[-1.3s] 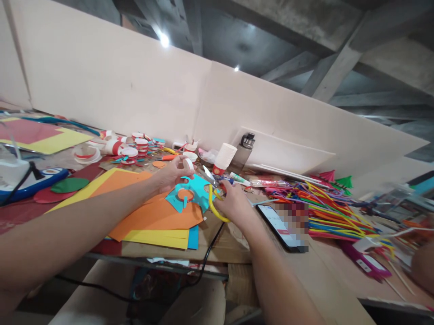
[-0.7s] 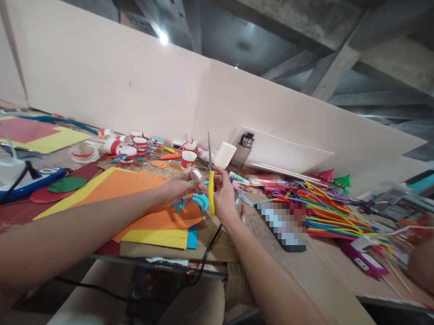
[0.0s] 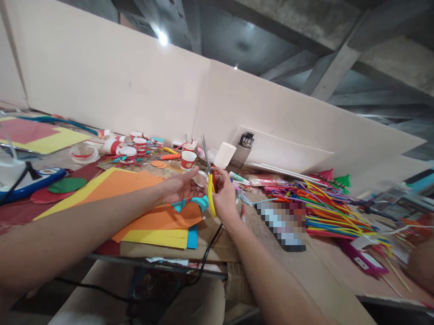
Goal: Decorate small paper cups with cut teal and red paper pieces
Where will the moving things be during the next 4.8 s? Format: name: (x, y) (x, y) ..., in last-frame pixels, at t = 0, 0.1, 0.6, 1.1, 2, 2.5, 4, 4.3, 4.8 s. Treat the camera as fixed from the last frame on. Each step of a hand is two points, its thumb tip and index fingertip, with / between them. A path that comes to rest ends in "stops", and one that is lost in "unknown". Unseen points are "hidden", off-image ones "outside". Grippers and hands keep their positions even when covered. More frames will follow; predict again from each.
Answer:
yellow and red handled scissors: (210, 180) (209, 180) (216, 176) (223, 180) (210, 193) stops
white round paper cup base: (200, 179) (199, 179) (202, 178) (191, 161) (186, 155) stops
left hand: (199, 169)/(206, 182) (200, 170)/(205, 182) (200, 171)/(206, 178) (189, 156)/(195, 159) (183, 151)/(188, 150) (184, 151)/(190, 151) stops
right hand: (205, 188)/(210, 169) (205, 188)/(210, 169) (208, 182)/(214, 165) (211, 179)/(214, 174) (201, 188)/(203, 199) stops

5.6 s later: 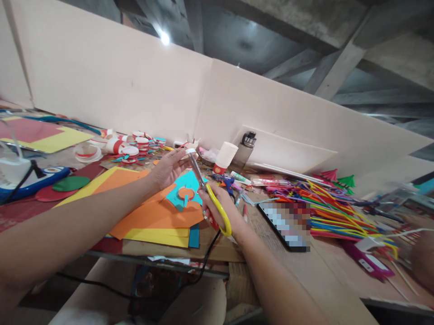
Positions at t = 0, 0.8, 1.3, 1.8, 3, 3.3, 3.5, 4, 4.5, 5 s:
white round paper cup base: (189, 153) (191, 156) (189, 156) (184, 160) (185, 162) (184, 162) (184, 163) (183, 160) stops
left hand: (186, 151)/(189, 152) (188, 153)/(191, 154) (186, 151)/(187, 154) (183, 147)/(186, 162) (190, 154)/(189, 161) (190, 155)/(191, 161) (190, 155)/(190, 162) (189, 153)/(188, 159) stops
right hand: (196, 193)/(203, 200) (197, 193)/(202, 199) (194, 196)/(197, 200) (209, 192)/(206, 183) (208, 193)/(203, 189) (208, 193)/(203, 188) (208, 192)/(203, 185) stops

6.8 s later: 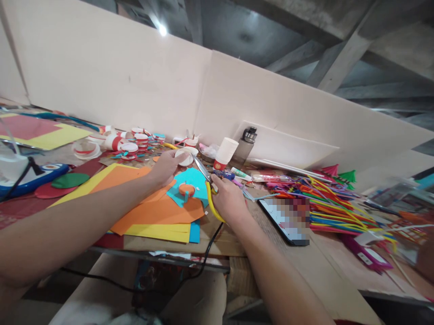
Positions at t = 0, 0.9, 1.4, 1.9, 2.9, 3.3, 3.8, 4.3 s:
yellow and red handled scissors: (210, 185) (210, 184) (211, 184) (210, 184) (220, 176) (219, 174) (215, 179) (214, 180)
white round paper cup base: (184, 157) (185, 160) (184, 159) (184, 159) (202, 167) (200, 181) (192, 164) (186, 156)
left hand: (192, 153)/(192, 155) (192, 155)/(192, 157) (192, 155)/(192, 156) (192, 155)/(191, 157) (203, 165)/(197, 160) (208, 185)/(204, 180) (198, 161)/(193, 160) (192, 152)/(190, 152)
right hand: (214, 190)/(210, 178) (213, 188)/(211, 176) (214, 189)/(212, 177) (216, 190)/(211, 179) (203, 179)/(211, 171) (208, 180)/(211, 169) (211, 182)/(213, 169) (214, 186)/(213, 171)

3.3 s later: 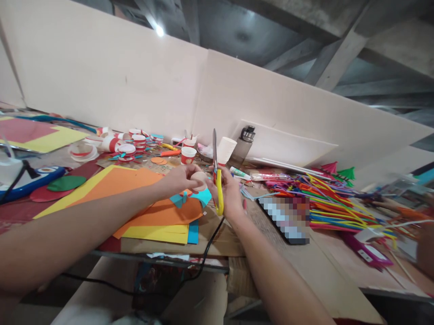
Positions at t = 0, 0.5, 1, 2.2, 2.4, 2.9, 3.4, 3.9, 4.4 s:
yellow and red handled scissors: (217, 174) (213, 179) (212, 179) (207, 191) stops
white round paper cup base: (198, 181) (189, 164) (183, 156) (182, 151) stops
left hand: (206, 185)/(202, 180) (195, 161)/(191, 160) (189, 152)/(187, 152) (186, 153)/(181, 151) stops
right hand: (205, 180)/(209, 169) (209, 182)/(211, 169) (213, 186)/(211, 171) (200, 191)/(194, 192) (200, 189)/(196, 194) (200, 187)/(195, 195) (200, 188)/(195, 196) (199, 190)/(194, 195) (199, 193)/(192, 192)

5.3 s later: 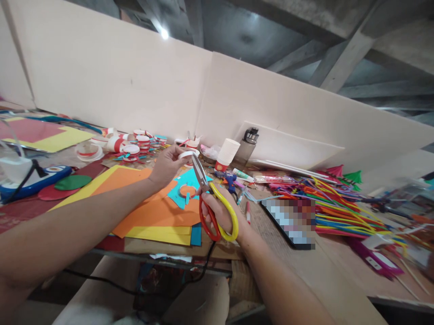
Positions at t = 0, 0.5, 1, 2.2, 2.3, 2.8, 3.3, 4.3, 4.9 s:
yellow and red handled scissors: (208, 194) (208, 194) (206, 195) (206, 196) (207, 196) (208, 193) (212, 185) stops
right hand: (203, 193)/(198, 196) (202, 193)/(198, 198) (198, 197)/(196, 196) (201, 195)/(198, 201) (202, 195)/(198, 201) (201, 194)/(199, 196) (212, 190)/(210, 180) stops

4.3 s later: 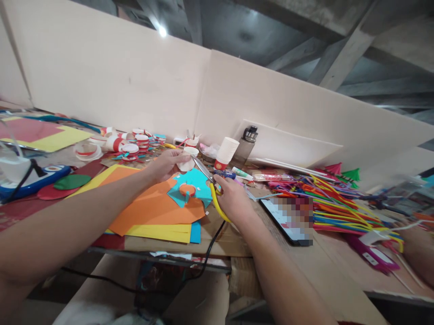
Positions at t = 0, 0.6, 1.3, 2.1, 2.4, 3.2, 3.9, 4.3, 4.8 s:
yellow and red handled scissors: (212, 184) (211, 185) (211, 185) (219, 192) (232, 200) stops
white round paper cup base: (186, 162) (185, 162) (183, 164) (192, 168) (199, 176) (210, 179) (204, 183) (209, 179) (211, 177)
orange paper disc with teal strip: (187, 190) (187, 190) (187, 190) (187, 190) (187, 190) (187, 190) (195, 179) (201, 177) (202, 176)
left hand: (193, 157)/(191, 162) (192, 157)/(191, 161) (188, 158)/(187, 160) (195, 167)/(194, 163) (202, 173)/(202, 168) (186, 180)/(176, 184) (194, 177)/(190, 177) (205, 179)/(206, 175) (204, 183)/(208, 171)
right hand: (216, 190)/(212, 178) (215, 190)/(210, 180) (211, 189)/(209, 180) (219, 188)/(222, 184) (204, 185)/(204, 171) (205, 186)/(211, 175) (198, 190)/(206, 178) (202, 187)/(212, 174) (204, 184)/(213, 172)

